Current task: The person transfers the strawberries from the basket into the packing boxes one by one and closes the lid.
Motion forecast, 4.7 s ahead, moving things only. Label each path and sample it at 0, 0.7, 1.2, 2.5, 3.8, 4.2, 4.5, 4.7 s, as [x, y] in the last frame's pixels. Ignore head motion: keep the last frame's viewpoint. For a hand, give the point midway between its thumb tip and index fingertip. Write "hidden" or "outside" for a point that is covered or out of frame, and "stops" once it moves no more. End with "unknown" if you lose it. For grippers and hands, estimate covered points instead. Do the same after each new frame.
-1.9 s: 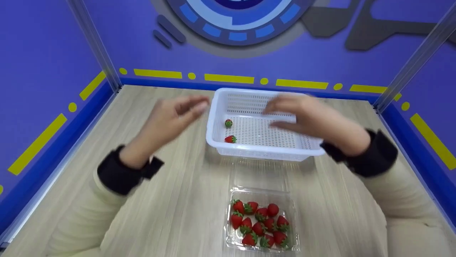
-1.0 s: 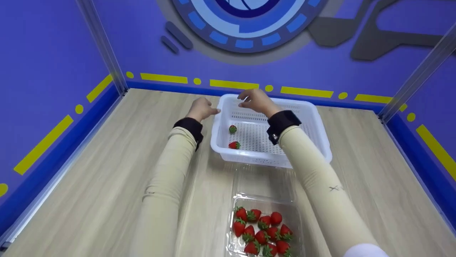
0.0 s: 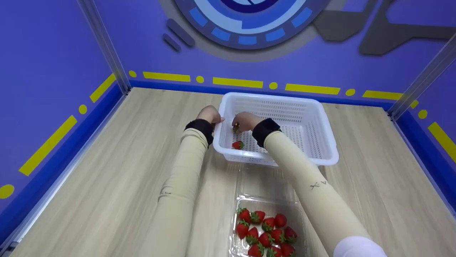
red strawberry: [236, 128] [239, 121] [260, 98] hidden hidden hidden hidden [270, 220]
left hand: [224, 123] [224, 123] [224, 125] [233, 200] [238, 216] [239, 215] [238, 209] [233, 202]
right hand: [238, 133] [242, 130] [259, 106] [269, 217] [275, 223] [274, 222] [275, 222] [277, 219]

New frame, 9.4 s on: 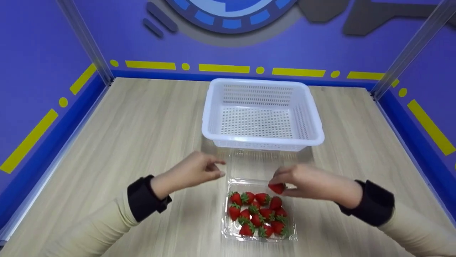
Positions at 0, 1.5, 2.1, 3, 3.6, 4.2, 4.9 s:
red strawberry: [277, 188] hidden hidden [284, 166] stops
clear plastic clamshell box: [259, 203] [259, 204] [259, 204] [259, 204] [260, 214] [261, 201] [261, 181]
left hand: [227, 172] [231, 200] [230, 195] [232, 181] [237, 190] [238, 177] [237, 159]
right hand: [278, 193] [271, 213] [271, 209] [287, 180] [286, 188] [286, 173] [287, 160]

